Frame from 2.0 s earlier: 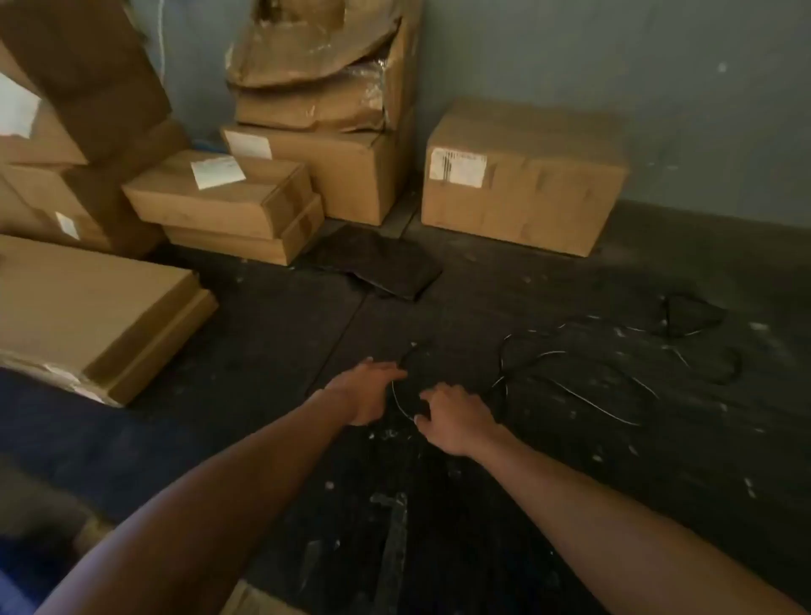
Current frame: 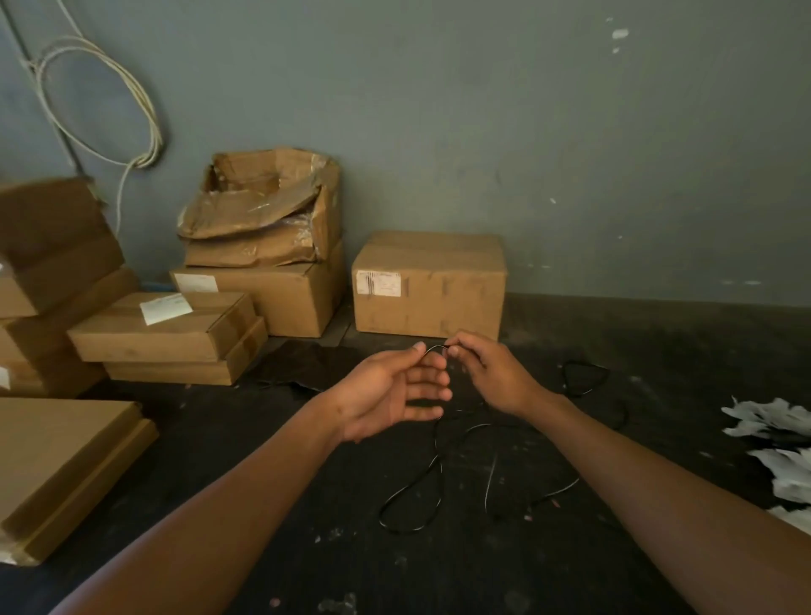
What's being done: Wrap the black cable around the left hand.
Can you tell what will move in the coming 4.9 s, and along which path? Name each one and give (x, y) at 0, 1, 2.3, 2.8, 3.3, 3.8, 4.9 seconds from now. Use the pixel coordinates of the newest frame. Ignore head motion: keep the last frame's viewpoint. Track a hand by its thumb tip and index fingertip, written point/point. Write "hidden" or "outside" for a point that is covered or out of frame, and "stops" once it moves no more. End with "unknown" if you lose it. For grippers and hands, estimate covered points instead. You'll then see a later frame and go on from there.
black cable: (463, 431) (463, 418) (511, 394) (430, 414) (473, 406) (475, 384) (366, 301)
left hand: (427, 347)/(448, 367) (364, 260)/(385, 254) (428, 269)/(476, 268) (379, 193)/(435, 194) (370, 242)/(420, 262) (440, 316)/(472, 319) (364, 234)/(395, 222)
right hand: (452, 347)/(445, 359) (419, 354)/(415, 360) (472, 268)/(466, 280) (392, 382)/(372, 369) (431, 319)/(440, 330) (469, 248)/(468, 252) (411, 334)/(407, 346)

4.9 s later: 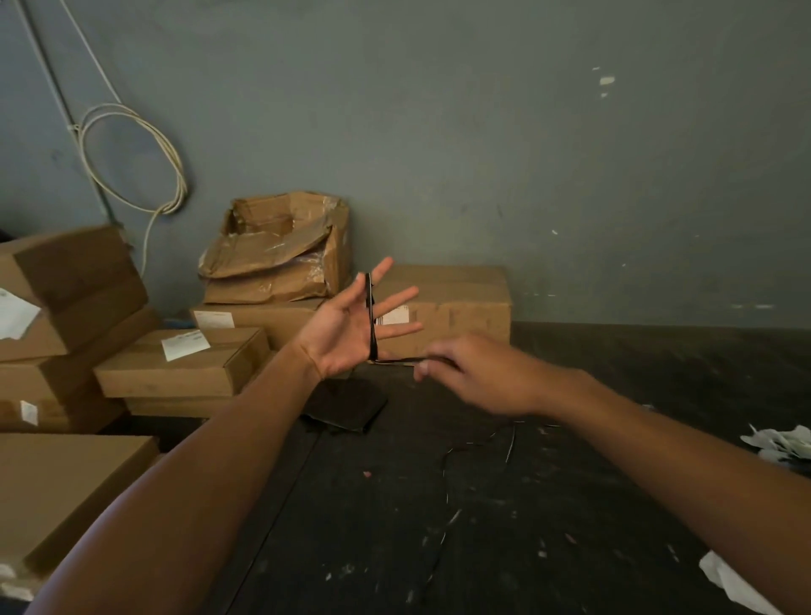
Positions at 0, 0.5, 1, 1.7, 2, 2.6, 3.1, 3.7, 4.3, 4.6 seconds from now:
black cable: (373, 336) (423, 369) (408, 323) (376, 321) (399, 348) (422, 366) (399, 305) (378, 300) (385, 311) (407, 353)
left hand: (370, 275)/(399, 263) (435, 344)/(472, 340) (418, 273)/(469, 259) (371, 272)/(403, 258) (409, 304)/(442, 301) (440, 326)/(484, 320) (401, 258)/(438, 244) (368, 257)/(398, 243) (378, 268)/(404, 256) (415, 312)/(445, 305)
right hand: (414, 367)/(411, 378) (450, 268)/(452, 272) (446, 350)/(436, 362) (398, 376)/(408, 391) (432, 319)/(438, 319) (463, 286)/(454, 290) (417, 411)/(397, 408) (403, 399)/(392, 401) (408, 371)/(415, 388) (433, 319)/(441, 313)

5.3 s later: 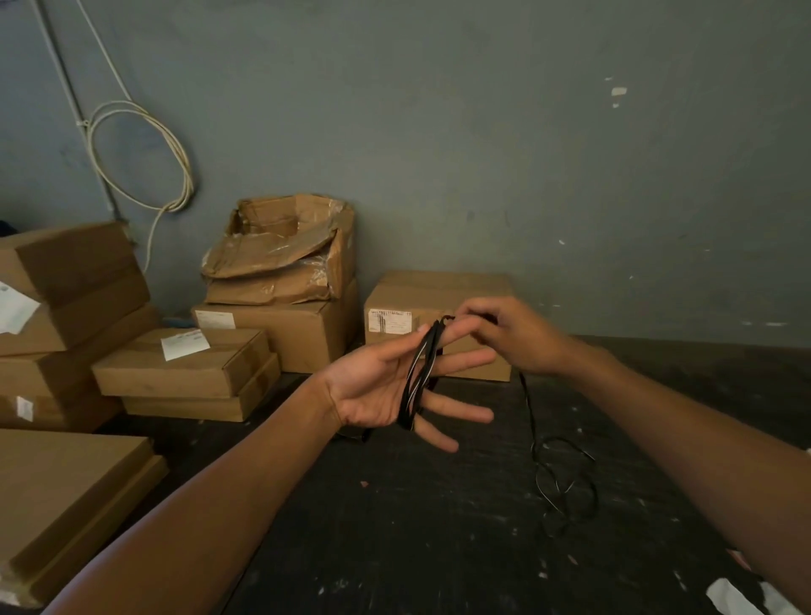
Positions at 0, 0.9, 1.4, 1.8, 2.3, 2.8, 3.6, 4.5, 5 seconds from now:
black cable: (419, 374) (403, 342) (423, 372) (428, 375) (412, 320) (399, 339) (420, 391) (412, 326) (422, 312)
left hand: (438, 333)/(487, 332) (407, 299)/(443, 293) (441, 334)/(474, 337) (451, 338)/(497, 337) (419, 277)/(466, 263) (400, 293)/(433, 284) (443, 360)/(483, 355) (424, 286)/(473, 274) (426, 271)/(472, 254)
right hand: (460, 322)/(445, 332) (408, 404)/(418, 417) (451, 332)/(457, 339) (462, 310)/(461, 317) (407, 446)/(384, 454) (406, 391)/(400, 409) (488, 263)/(468, 266) (396, 427)/(377, 446) (437, 392)/(426, 413)

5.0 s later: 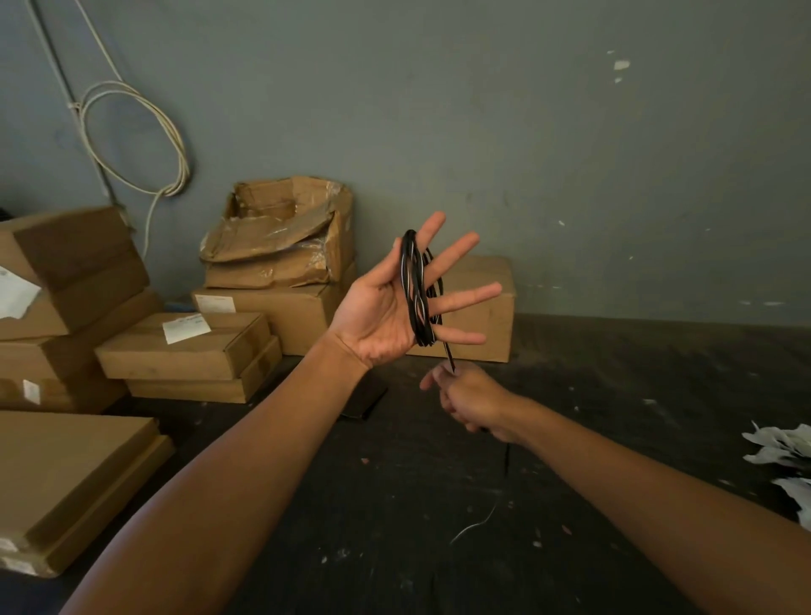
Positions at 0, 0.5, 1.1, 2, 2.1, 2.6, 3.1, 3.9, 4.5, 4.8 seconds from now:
black cable: (417, 289) (401, 308) (404, 365) (430, 327) (426, 317) (395, 296) (388, 338) (420, 387) (431, 345) (425, 325)
left hand: (420, 246)/(466, 229) (396, 267)/(427, 255) (413, 326)/(447, 323) (449, 286)/(507, 281) (442, 275)/(499, 266) (395, 254)/(438, 241) (392, 296)/(423, 291) (441, 355)/(483, 355) (458, 306)/(515, 296) (429, 284)/(479, 269)
right hand: (433, 368)/(422, 389) (415, 381)/(407, 400) (442, 293)/(447, 297) (454, 351)/(449, 367) (443, 366)/(435, 382) (401, 400)/(387, 413) (420, 365)/(423, 378) (467, 294)/(469, 299) (447, 372)/(425, 360) (423, 408)/(418, 391)

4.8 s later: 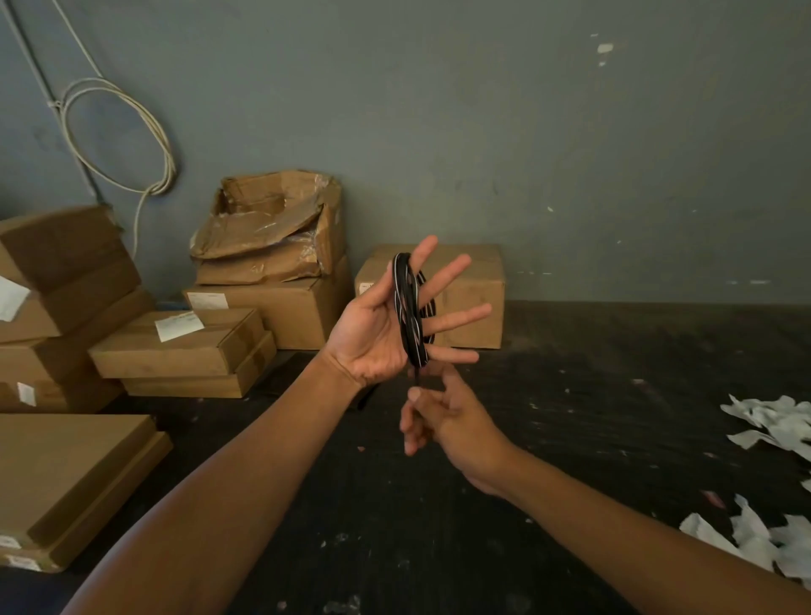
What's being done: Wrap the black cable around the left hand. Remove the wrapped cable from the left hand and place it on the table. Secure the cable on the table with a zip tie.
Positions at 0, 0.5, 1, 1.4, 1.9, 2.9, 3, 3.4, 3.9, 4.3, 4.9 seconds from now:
black cable: (409, 311) (400, 310) (408, 326) (425, 348) (445, 378) (474, 457) (476, 470) (474, 514) (476, 533) (489, 537) (490, 510)
small black cable tie: hidden hidden hidden hidden hidden outside outside outside outside (523, 492) (503, 463)
left hand: (412, 270)/(460, 253) (388, 269)/(422, 249) (399, 285)/(432, 269) (415, 312)/(452, 306) (431, 346)/(452, 358) (465, 442)/(476, 418) (464, 450)/(476, 428) (463, 477)/(471, 463) (468, 494)/(471, 476) (484, 495)/(491, 482) (489, 474)/(494, 474)
right hand: (411, 391)/(405, 375) (421, 370)/(416, 364) (420, 372)/(416, 364) (421, 392)/(431, 356) (440, 393)/(456, 361) (490, 440)/(493, 437) (505, 461)/(504, 461) outside outside (522, 504)/(516, 481) (504, 466)/(500, 460)

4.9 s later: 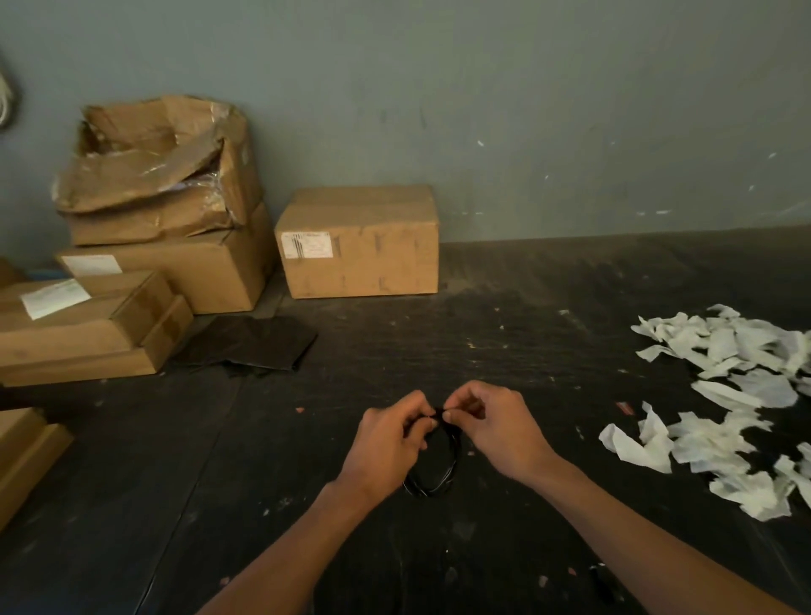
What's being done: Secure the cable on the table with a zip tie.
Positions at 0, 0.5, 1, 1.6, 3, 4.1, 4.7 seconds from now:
black cable: (432, 457) (417, 428) (420, 419) (434, 415) (440, 434) (437, 469) (434, 434)
small black cable tie: (440, 413) (448, 400) (438, 414) (426, 394) (421, 388) (428, 416) (460, 392)
left hand: (429, 421)/(435, 421) (408, 394)/(411, 402) (411, 392)/(417, 373) (426, 408)/(434, 386) (419, 412)/(423, 398) (422, 438)/(427, 424) (431, 432)/(429, 413)
right hand: (443, 412)/(439, 407) (460, 402)/(457, 398) (437, 420)/(437, 404) (426, 416)/(431, 413) (438, 422)/(451, 400) (439, 418)/(436, 408) (467, 399)/(464, 387)

